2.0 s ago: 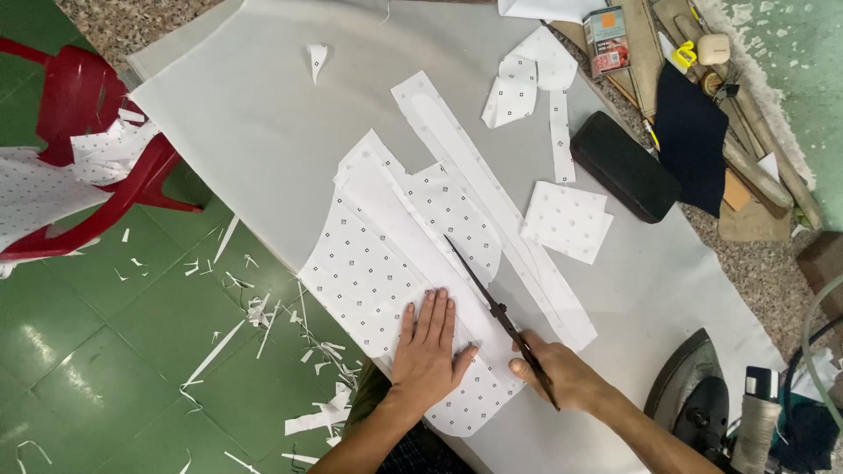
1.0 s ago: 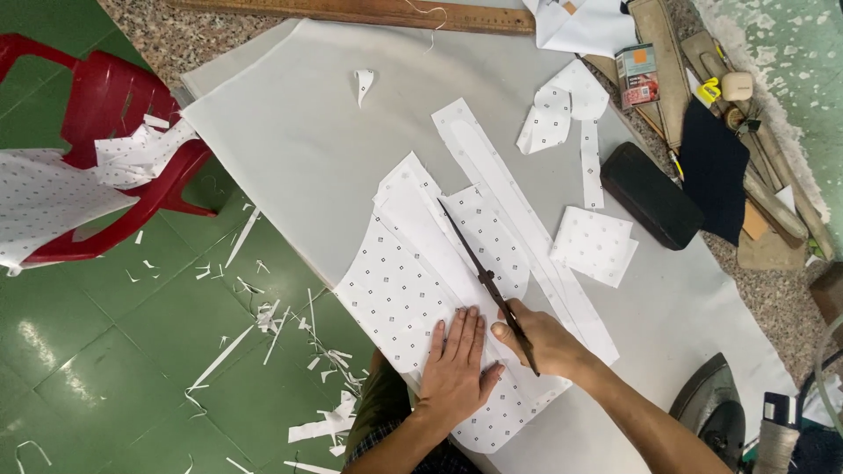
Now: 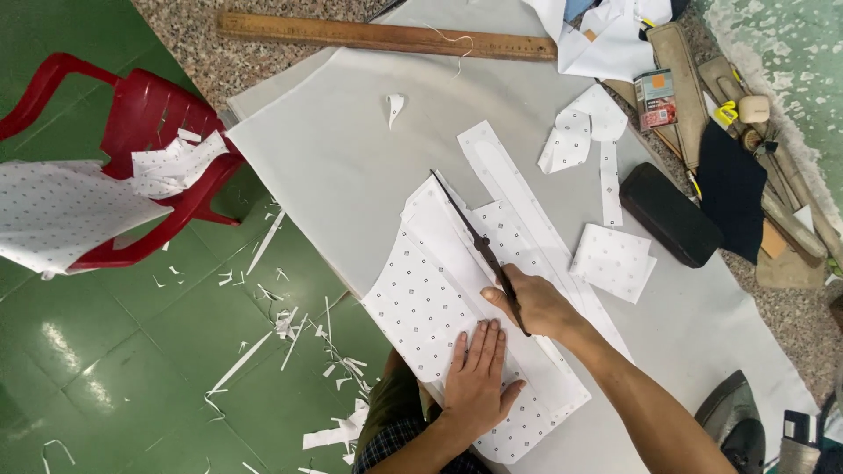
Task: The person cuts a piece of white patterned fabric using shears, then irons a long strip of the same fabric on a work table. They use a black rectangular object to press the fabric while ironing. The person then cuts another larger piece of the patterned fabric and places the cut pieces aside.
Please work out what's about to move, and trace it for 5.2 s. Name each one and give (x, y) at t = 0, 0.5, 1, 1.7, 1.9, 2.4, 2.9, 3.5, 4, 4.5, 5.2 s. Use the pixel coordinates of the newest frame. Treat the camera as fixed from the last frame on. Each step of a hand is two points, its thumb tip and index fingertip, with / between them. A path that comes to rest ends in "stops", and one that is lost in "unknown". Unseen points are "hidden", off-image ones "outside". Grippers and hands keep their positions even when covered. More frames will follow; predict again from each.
large black shears: (483, 246) (538, 318) (576, 419) (635, 451) (628, 422) (542, 248) (439, 148) (436, 160) stops
long white fabric strip: (540, 237) (540, 237) (540, 237) (540, 237) (540, 237) (540, 237) (540, 237) (540, 237) (539, 272) (639, 366) outside
patterned fabric piece with white backing: (468, 274) (468, 273) (517, 307) (534, 346) (509, 276) (328, 10) stops
small square patterned fabric piece: (613, 262) (613, 262) (613, 262) (613, 262) (613, 262) (613, 262) (613, 262) (563, 230) (455, 125) (382, 27) (382, 27)
large patterned fabric remnant: (428, 329) (448, 347) (448, 347) (448, 347) (448, 347) (448, 347) (448, 347) (448, 347) (448, 347) (456, 356) (584, 231)
small curved patterned fabric offcut: (511, 244) (511, 244) (511, 244) (511, 244) (511, 244) (511, 244) (511, 244) (511, 244) (511, 244) (511, 244) (557, 133)
left hand: (524, 380)/(503, 330) (420, 207)/(400, 196) (449, 215)/(436, 217) (508, 313)/(498, 300) (476, 239)/(471, 237) (381, 133)/(373, 94) (403, 205)/(409, 163) (481, 239)/(490, 215) (451, 124)/(446, 124) (435, 337)/(451, 312) (567, 107)/(586, 53)
right hand: (483, 289)/(504, 293) (526, 372)/(525, 363) (542, 457)/(550, 441) (586, 462)/(583, 450) (575, 435)/(576, 427) (496, 287)/(522, 278) (462, 207)/(468, 189) (538, 260)/(535, 252) (555, 300)/(566, 306) (645, 416)/(634, 417) outside

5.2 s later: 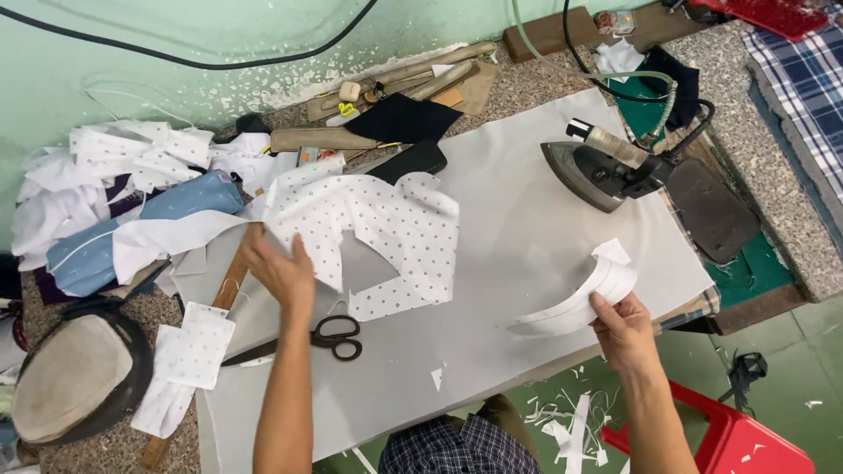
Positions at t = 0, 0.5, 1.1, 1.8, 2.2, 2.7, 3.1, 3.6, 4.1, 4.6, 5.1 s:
steam iron: (603, 169) (603, 169) (603, 169) (599, 166) (596, 173) (619, 250) (546, 320) (563, 308) (597, 229) (592, 215) (602, 214)
long white fabric strip: (586, 303) (564, 303) (518, 346) (445, 340) (450, 330) (469, 326) (469, 326) (470, 346) (480, 342) (500, 340) (499, 343)
small curved patterned fabric offcut: (314, 244) (312, 247) (329, 260) stops
tiny white fabric scrap: (437, 379) (437, 379) (437, 379) (437, 379) (437, 379) (433, 376) (394, 432) hidden hidden hidden hidden
left hand: (294, 237)/(258, 225) (369, 262)/(341, 245) (470, 371)/(460, 367) (485, 363)/(457, 342) (576, 334)/(528, 316) (447, 371)/(423, 378) outside (359, 341)/(325, 333) (545, 332)/(522, 313) (612, 340)/(589, 329) (610, 331)/(594, 325)
right hand: (589, 288)/(595, 284) (553, 303)/(558, 303) (572, 301)/(568, 291) (626, 179)/(627, 146) (579, 151)/(598, 150) (613, 250)/(611, 230) (534, 348)/(534, 320) (548, 324)/(559, 302) (577, 228)/(586, 207) (634, 241)/(613, 201) (629, 289)/(621, 281)

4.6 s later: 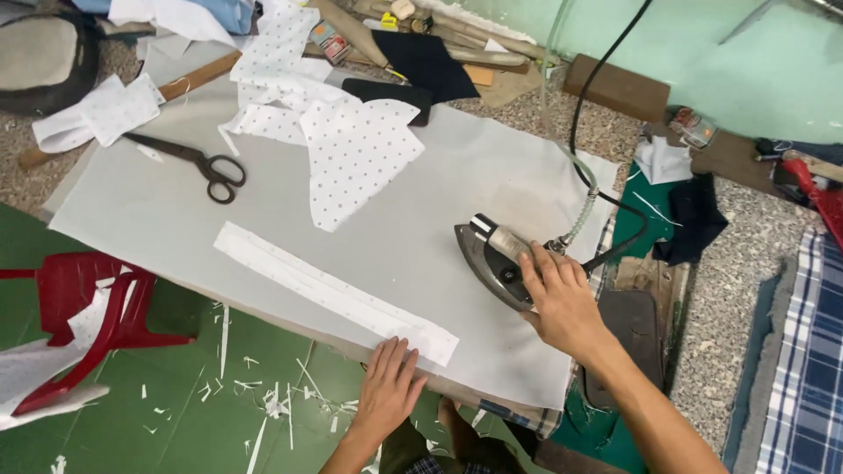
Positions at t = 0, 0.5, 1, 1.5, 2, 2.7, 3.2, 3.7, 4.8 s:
steam iron: (507, 263) (516, 269) (516, 269) (516, 269) (515, 270) (490, 346) (496, 356) (488, 343) (480, 343)
left hand: (428, 377)/(416, 351) (430, 367)/(422, 351) (432, 360)/(432, 344) (422, 362)/(438, 336) (436, 372)/(438, 352) (437, 372)/(439, 352) (435, 371)/(436, 354) (417, 352)/(422, 336) (359, 319)/(357, 315)
right hand: (520, 313)/(523, 256) (475, 345)/(472, 332) (443, 360)/(439, 336) (457, 376)/(448, 353) (521, 283)/(525, 245) (472, 350)/(484, 321) (487, 377)/(489, 348) (474, 359)/(486, 335) (459, 365)/(473, 335)

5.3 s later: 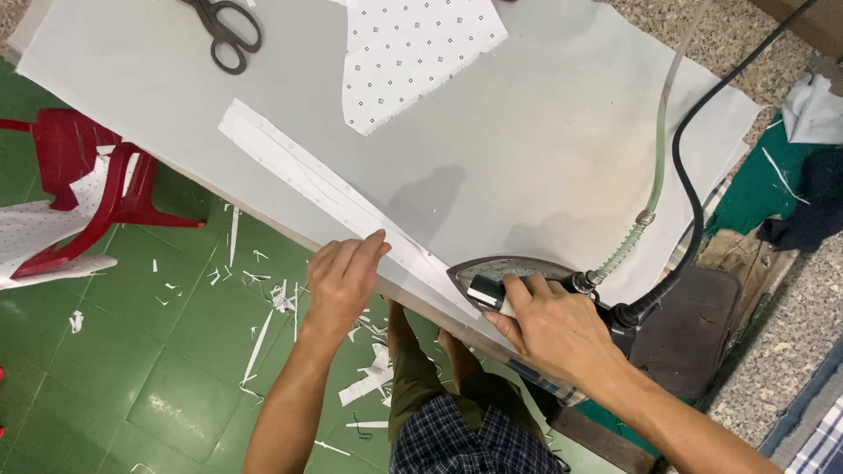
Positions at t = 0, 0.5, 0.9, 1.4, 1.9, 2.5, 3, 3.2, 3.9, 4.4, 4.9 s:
steam iron: (520, 296) (520, 295) (520, 295) (518, 295) (511, 273) (490, 266) (472, 258) (473, 259) (470, 264) (468, 264) (467, 259)
black rectangular block: outside outside outside outside outside outside outside outside outside (539, 87) (542, 119)
left hand: (386, 242)/(383, 237) (399, 242)/(396, 232) (419, 241)/(422, 229) (436, 239)/(443, 213) (423, 290)/(422, 249) (415, 291)/(418, 254) (399, 283)/(390, 249) (361, 227)/(344, 192) (498, 26)/outside (545, 171)/(579, 159) (346, 178)/(344, 162)
right hand: (490, 315)/(509, 282) (498, 316)/(506, 278) (499, 316)/(504, 278) (496, 315)/(501, 277) (484, 293)/(507, 257) (465, 283)/(486, 256) (440, 272)/(464, 248) (438, 272)/(463, 253) (417, 283)/(456, 265) (415, 279)/(452, 262) (437, 271)/(438, 233)

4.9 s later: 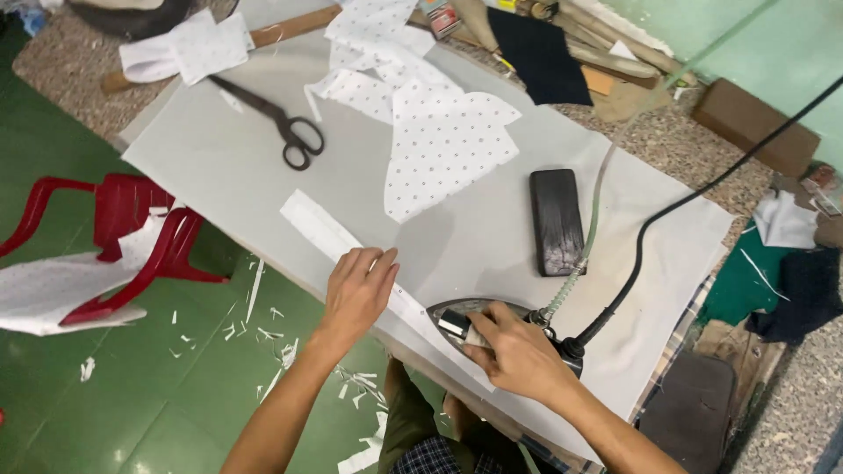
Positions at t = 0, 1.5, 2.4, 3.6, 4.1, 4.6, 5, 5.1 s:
steam iron: (490, 337) (460, 315) (441, 303) (443, 305) (442, 302) (422, 285) stops
long white fabric strip: (395, 298) (379, 287) stops
left hand: (394, 264)/(393, 251) (410, 328)/(406, 305) (398, 319)/(392, 298) (368, 256)/(368, 235) (381, 304)/(377, 278) (378, 306)/(376, 282) (366, 273)/(367, 254) (366, 282)/(365, 262)
right hand: (467, 349)/(467, 314) (441, 330)/(462, 309) (419, 314)/(441, 294) (412, 316)/(442, 309) (413, 319)/(439, 291) (405, 297)/(426, 280) stops

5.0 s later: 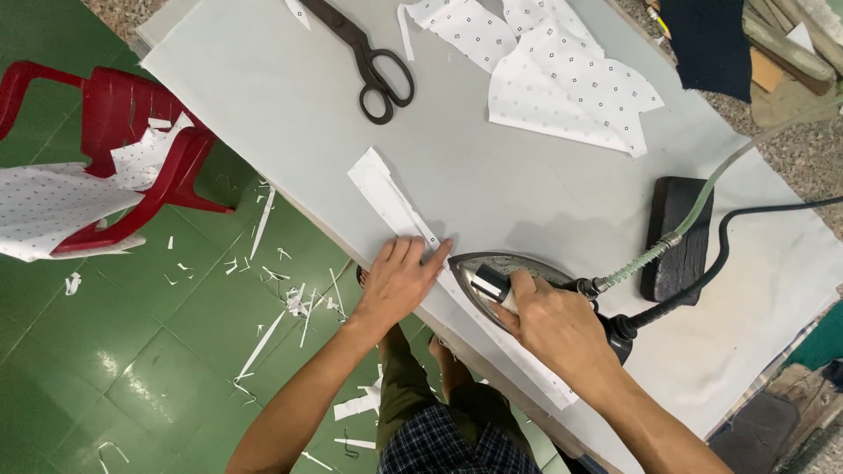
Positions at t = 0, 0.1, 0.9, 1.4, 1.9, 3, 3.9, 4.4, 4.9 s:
steam iron: (518, 295) (519, 291) (498, 273) (483, 254) (482, 239) (472, 234) (460, 218) (455, 219) (445, 207)
long white fabric strip: (454, 290) (455, 289) (449, 286) (448, 283) (450, 282) (450, 278) stops
left hand: (441, 264)/(447, 243) (440, 274)/(441, 251) (424, 250)/(428, 229) (421, 258)/(417, 238) (408, 239)/(408, 216) (280, 97)/(294, 78) (394, 226)/(394, 204) (383, 207)/(386, 187) (383, 208)/(382, 190)
right hand: (501, 310)/(519, 289) (500, 306)/(521, 288) (480, 285)/(500, 264) (465, 266)/(486, 249) (459, 249)/(485, 233) (448, 249)/(472, 230) (440, 228)/(464, 210) (437, 230)/(459, 216) (428, 217)/(449, 204)

